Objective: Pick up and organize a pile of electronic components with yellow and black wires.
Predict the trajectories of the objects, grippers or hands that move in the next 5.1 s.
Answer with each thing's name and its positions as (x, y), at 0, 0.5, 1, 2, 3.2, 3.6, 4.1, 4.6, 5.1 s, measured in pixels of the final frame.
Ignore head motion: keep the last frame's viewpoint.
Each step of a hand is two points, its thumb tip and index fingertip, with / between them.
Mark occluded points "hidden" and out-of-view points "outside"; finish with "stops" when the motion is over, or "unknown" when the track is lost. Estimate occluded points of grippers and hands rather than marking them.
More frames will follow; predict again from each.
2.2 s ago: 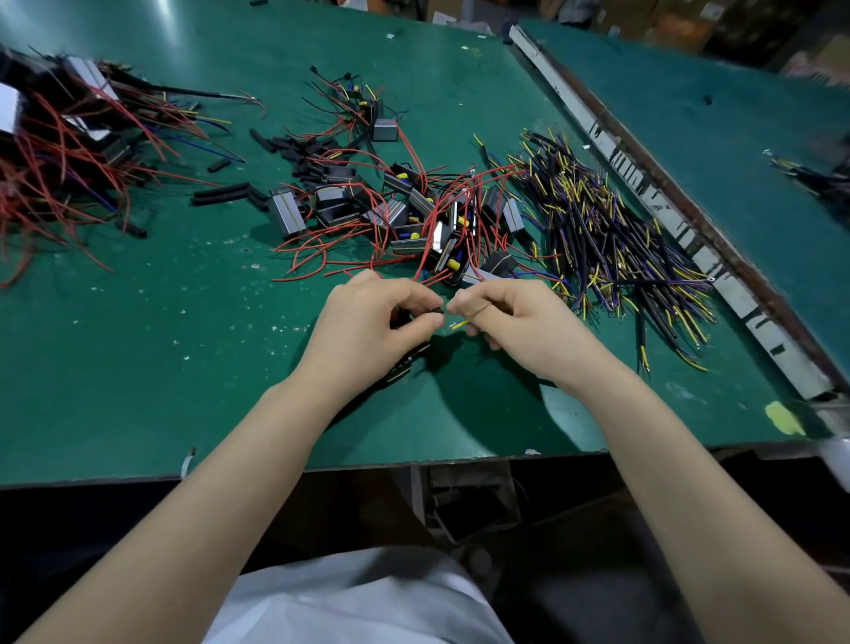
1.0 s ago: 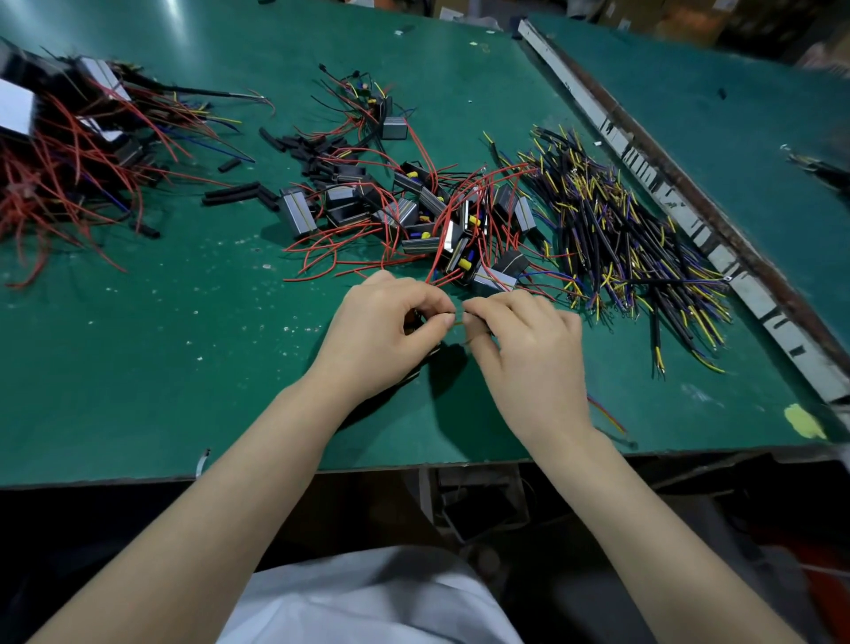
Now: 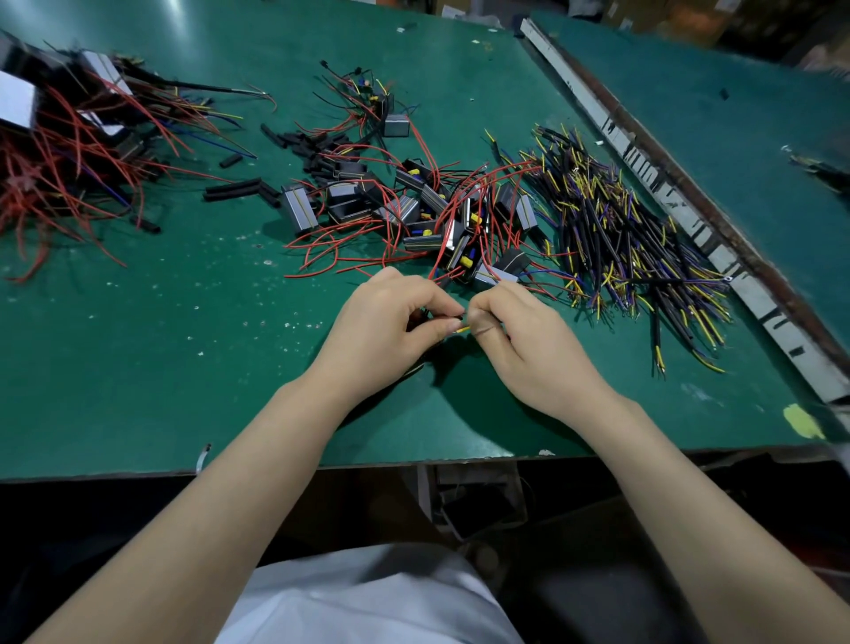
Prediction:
black sleeved cable with yellow and purple wires: (467, 329) (522, 341) (529, 287) (574, 309) (547, 255) (553, 236) (574, 250) (551, 220) (519, 223)
small black module with red wires: (409, 361) (413, 344) (410, 345) (405, 359) hidden hidden hidden hidden hidden
left hand: (455, 320)/(458, 309) (454, 300)/(455, 303) (450, 292)/(456, 294) (455, 300)/(466, 310) (448, 307)/(453, 318) (453, 313)/(462, 321) stops
right hand: (473, 313)/(474, 327) (536, 293)/(519, 289) (473, 273)/(468, 281) (481, 288)/(474, 285) (462, 320)/(455, 339) (458, 309)/(456, 328) (473, 305)/(469, 305) (466, 291)/(477, 307) (470, 314)/(485, 327)

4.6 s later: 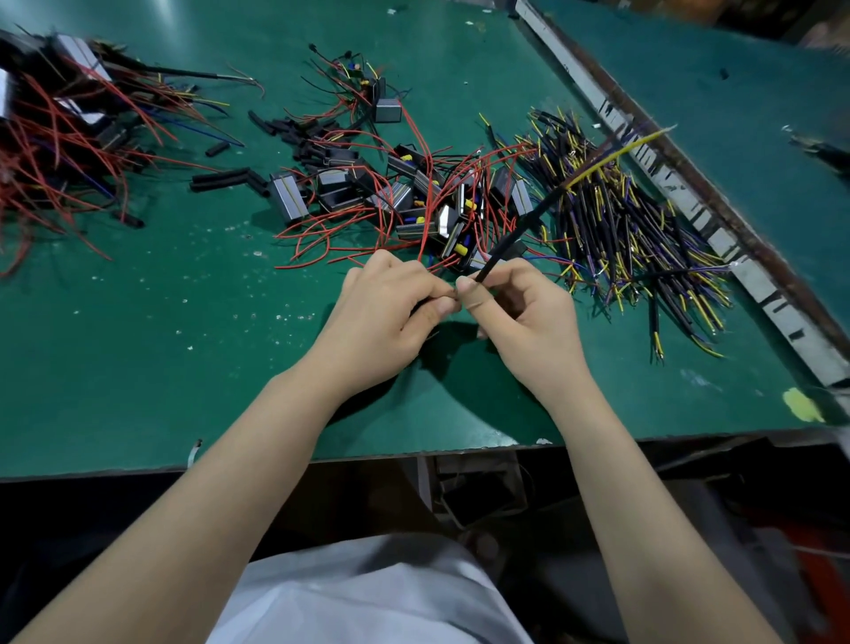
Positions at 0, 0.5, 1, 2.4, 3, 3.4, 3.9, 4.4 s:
black sleeved cable with yellow and purple wires: (547, 202) (514, 206) (551, 209) (584, 285) (572, 262) (579, 274) (582, 306) (558, 361)
left hand: (451, 297)/(454, 306) (453, 302)/(450, 308) (464, 310)/(468, 317) (460, 311)/(462, 318) (461, 298)/(457, 301) (454, 288)/(448, 293) (453, 282)/(459, 295) (453, 284)/(457, 302)
right hand: (461, 278)/(472, 294) (465, 301)/(481, 315) (464, 298)/(471, 317) (463, 296)/(465, 304) (465, 283)/(456, 311) (463, 284)/(462, 304) (474, 296)/(462, 287) (468, 292)/(462, 283)

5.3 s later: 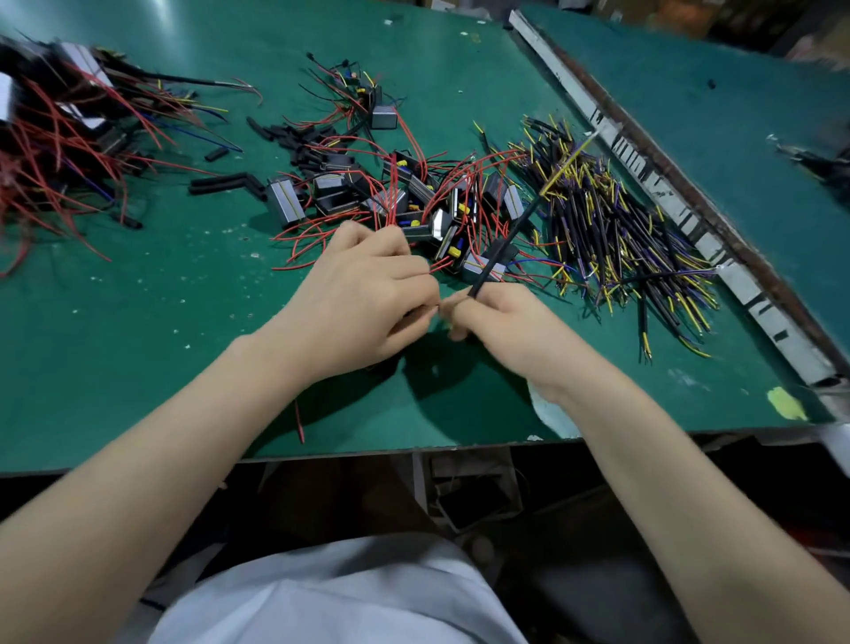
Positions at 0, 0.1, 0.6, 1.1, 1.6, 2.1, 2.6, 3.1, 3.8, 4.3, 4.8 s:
black sleeved cable with yellow and purple wires: (523, 219) (512, 241) (541, 238) (534, 248) (535, 254) (531, 250) (502, 366) (551, 249) (550, 232) (551, 254) (553, 233)
small black module with red wires: (382, 361) hidden hidden hidden hidden hidden (377, 349) (398, 356) (404, 344) (407, 336) (408, 336)
left hand: (434, 293)/(415, 305) (432, 275)/(411, 292) (431, 299)/(423, 301) (440, 290)/(428, 291) (432, 289)/(429, 286) (436, 290)/(427, 293) (445, 292)/(434, 305) (440, 282)/(421, 289) (440, 289)/(426, 298) (432, 323)/(411, 304) (429, 310)/(419, 298)
right hand: (443, 302)/(445, 322) (438, 302)/(449, 313) (448, 292)/(453, 280) (451, 293)/(463, 279) (454, 293)/(464, 274) (447, 295)/(460, 275) (453, 307)/(452, 292) (455, 291)/(486, 273) (456, 291)/(485, 274) (471, 275)/(493, 273) (466, 277)/(489, 266)

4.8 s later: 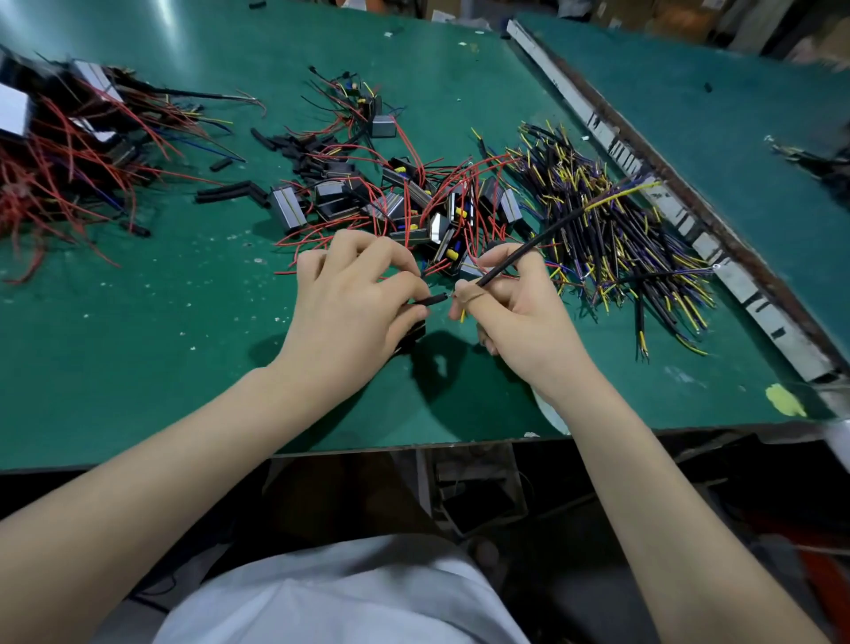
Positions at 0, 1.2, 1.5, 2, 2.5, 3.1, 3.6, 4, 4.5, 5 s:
black sleeved cable with yellow and purple wires: (545, 235) (556, 274) (548, 281) (552, 298) (562, 292) (553, 275) (540, 270) (529, 297) (472, 290) (466, 317)
small black module with red wires: (405, 337) (401, 347) hidden hidden hidden (395, 344) (384, 352) (378, 351) (377, 350) (368, 350)
left hand: (425, 312)/(415, 299) (440, 287)/(447, 279) (430, 306)/(426, 288) (437, 295)/(434, 293) (440, 277)/(441, 275) (432, 281)/(431, 290) (410, 296)/(421, 301) (410, 298)/(419, 296) (399, 293)/(405, 301) (404, 302)/(404, 307)
right hand: (460, 279)/(482, 268) (482, 272)/(483, 288) (478, 273)/(485, 303) (454, 289)/(449, 285) (444, 295)/(441, 299) (454, 290)/(443, 303) (443, 299)/(434, 314) (430, 307)/(423, 309) (416, 315)/(412, 320) (420, 298)/(416, 299)

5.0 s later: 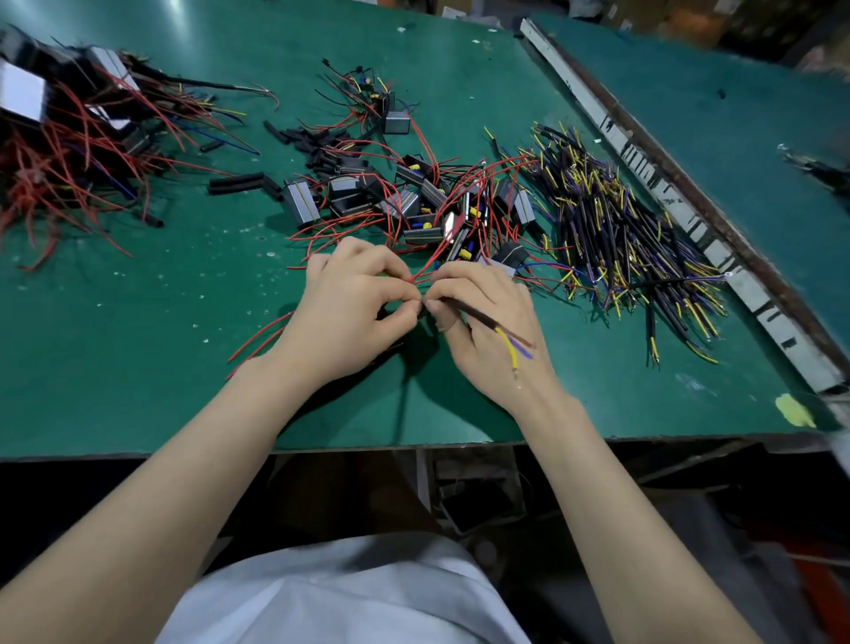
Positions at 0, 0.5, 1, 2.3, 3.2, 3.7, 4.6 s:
black sleeved cable with yellow and purple wires: (481, 317) (534, 267) (535, 281) (545, 285) (549, 273) stops
left hand: (420, 301)/(419, 306) (432, 295)/(429, 296) (433, 298)/(428, 309) (439, 298)/(442, 302) (439, 292)/(446, 292) (453, 301)/(439, 297) (443, 276)/(432, 284)
right hand: (435, 298)/(431, 298) (447, 294)/(439, 306) (447, 294)/(436, 297) (445, 297)/(441, 301) (447, 291)/(442, 299) (444, 293)/(444, 296) (451, 289)/(446, 300)

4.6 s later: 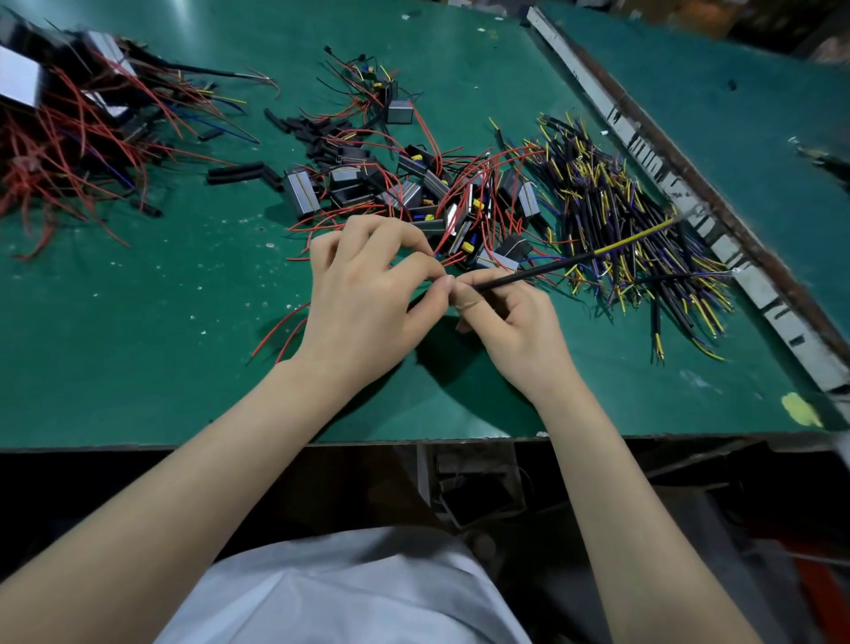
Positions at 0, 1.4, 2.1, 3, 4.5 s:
black sleeved cable with yellow and purple wires: (558, 264) (555, 259) (551, 267) (533, 294) (524, 304)
left hand: (445, 269)/(433, 276) (431, 290)/(421, 293) (435, 289)/(429, 292) (430, 276)/(421, 290) (428, 274)/(427, 279)

